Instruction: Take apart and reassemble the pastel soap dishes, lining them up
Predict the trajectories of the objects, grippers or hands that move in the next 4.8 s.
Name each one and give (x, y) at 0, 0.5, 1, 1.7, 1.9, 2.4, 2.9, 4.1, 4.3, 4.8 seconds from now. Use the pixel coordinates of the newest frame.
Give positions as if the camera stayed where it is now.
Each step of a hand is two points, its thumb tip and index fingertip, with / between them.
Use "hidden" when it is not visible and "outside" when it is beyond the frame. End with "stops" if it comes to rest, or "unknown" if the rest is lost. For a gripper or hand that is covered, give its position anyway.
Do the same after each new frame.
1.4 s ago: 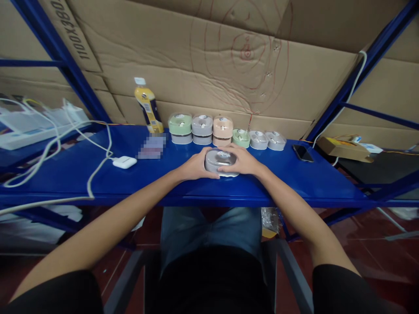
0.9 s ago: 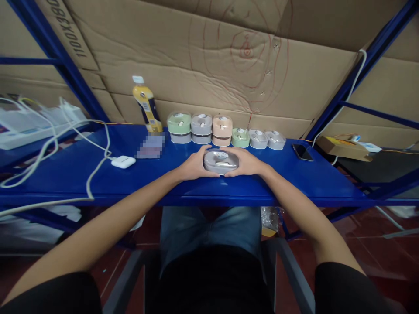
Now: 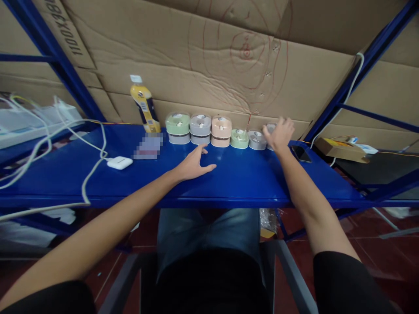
green soap dish: (240, 138) (238, 145) (219, 165) (222, 160) (209, 148) (201, 150) (220, 162) (254, 125) (255, 128) (259, 131)
clear soap dish lid: (240, 133) (239, 141) (221, 160) (247, 141) (246, 145) (244, 153) (241, 146) (256, 120) hidden hidden
white soap dish base: hidden hidden (230, 180) (222, 170) (222, 170) (222, 170) (222, 170) hidden hidden hidden
left hand: (217, 166)/(209, 146) (216, 167)/(209, 147) (218, 178)/(215, 146) (217, 171)/(219, 163) (208, 159)/(205, 154) (202, 160)/(196, 153) (218, 175)/(217, 153) (217, 169)/(212, 145) (216, 170)/(212, 147) (216, 170)/(213, 149)
right hand: (262, 129)/(276, 120) (228, 155)/(236, 143) (217, 177)/(215, 148) (239, 148)/(243, 139) (238, 152)/(242, 141) (240, 165)/(242, 145) (233, 159)/(231, 137) (246, 132)/(261, 120) (246, 129)/(262, 122) (223, 136)/(228, 118)

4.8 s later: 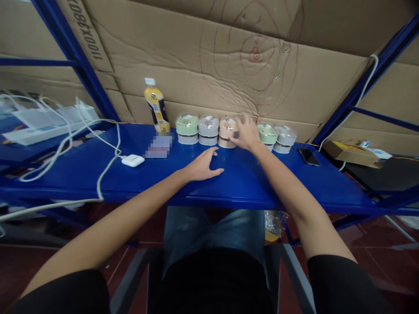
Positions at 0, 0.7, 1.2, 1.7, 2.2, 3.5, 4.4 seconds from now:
peach soap dish: (228, 128) (234, 131) (225, 162) (229, 165) (214, 147) (228, 162) (243, 161)
clear soap dish lid: hidden hidden (230, 157) (244, 144) (248, 145) (229, 156) (244, 157)
left hand: (223, 171)/(220, 150) (218, 151)/(216, 143) (224, 173)/(219, 145) (227, 175)/(229, 158) (211, 154)/(211, 152) (227, 176)/(224, 141) (221, 165)/(221, 147)
right hand: (230, 137)/(236, 120) (240, 140)/(239, 121) (228, 175)/(224, 150) (237, 149)/(238, 142) (245, 148)/(248, 143) (226, 172)/(222, 143) (239, 176)/(242, 152)

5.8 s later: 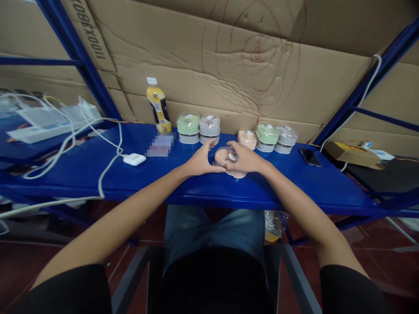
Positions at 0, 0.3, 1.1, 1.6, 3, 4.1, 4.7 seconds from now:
peach soap dish: (227, 160) (225, 162) (208, 149) (225, 156) (227, 161) hidden (229, 137)
clear soap dish lid: (227, 155) (230, 154) (252, 155) (257, 147) (229, 156) hidden hidden
left hand: (224, 172)/(219, 140) (224, 176)/(224, 145) (209, 154)/(204, 153) (221, 166)/(219, 155) (228, 174)/(223, 144) (223, 130)/(216, 120) (229, 135)/(214, 116)
right hand: (223, 167)/(225, 146) (226, 167)/(225, 147) (251, 167)/(250, 151) (249, 157)/(251, 141) (225, 172)/(218, 150) unknown

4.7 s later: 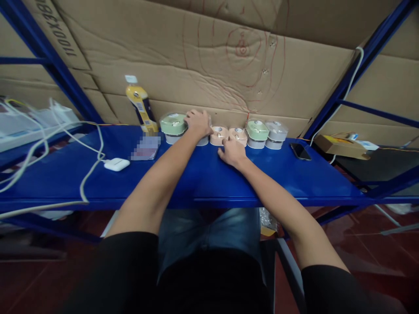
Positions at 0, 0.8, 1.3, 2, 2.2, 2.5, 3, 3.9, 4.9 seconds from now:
grey soap dish: (200, 122) (216, 160) (218, 160) (198, 149) (199, 146) (217, 157) (217, 159) (216, 160) (236, 128)
clear soap dish lid: hidden (218, 156) (244, 137) (242, 152) (242, 153) (247, 142) (220, 154) (217, 156) hidden
left hand: (219, 133)/(203, 114) (217, 175)/(216, 144) (214, 171)/(218, 161) (197, 160)/(192, 154) (199, 159)/(194, 152) (215, 169)/(214, 151) (219, 175)/(214, 141) (216, 175)/(213, 147) (212, 154)/(205, 139)
right hand: (220, 148)/(223, 146) (213, 175)/(213, 145) (238, 140)/(239, 133) (241, 163)/(241, 149) (241, 163)/(241, 149) (240, 152)/(243, 139) (214, 170)/(209, 146) unknown

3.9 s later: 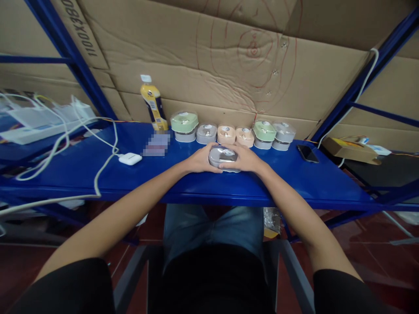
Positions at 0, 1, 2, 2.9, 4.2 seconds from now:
grey soap dish: (223, 158) (243, 128) stops
grey soap dish: (207, 133) (207, 139) (226, 160) (207, 146) (226, 155)
clear soap dish lid: hidden hidden (242, 144) (248, 152) (228, 151)
left hand: (222, 173)/(220, 146) (218, 153)/(213, 138) (226, 172)/(226, 151) (208, 156)/(202, 151) (228, 170)/(221, 136)

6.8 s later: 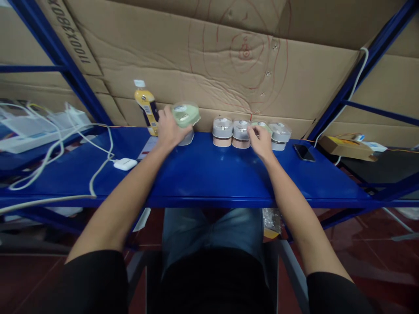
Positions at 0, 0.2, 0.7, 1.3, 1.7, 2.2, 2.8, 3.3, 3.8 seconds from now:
green soap dish: (185, 116) (213, 140) (221, 163) (209, 147) (204, 150) (223, 158) (225, 160) stops
clear soap dish lid: hidden (213, 135) (227, 149) (251, 147) (250, 153) (254, 141) (226, 154) stops
left hand: (200, 126)/(176, 109) (212, 153)/(205, 127) (218, 176)/(221, 146) (208, 158)/(207, 153) (206, 162)/(200, 155) (223, 171)/(219, 151) (227, 176)/(221, 139) (230, 173)/(224, 136) (227, 175)/(225, 143)
right hand: (246, 126)/(245, 133) (226, 147)/(230, 126) (221, 162)/(220, 143) (243, 155)/(245, 142) (246, 165)/(245, 148) (244, 153)/(244, 137) (224, 172)/(214, 150) (227, 170)/(216, 149) (225, 170)/(218, 150)

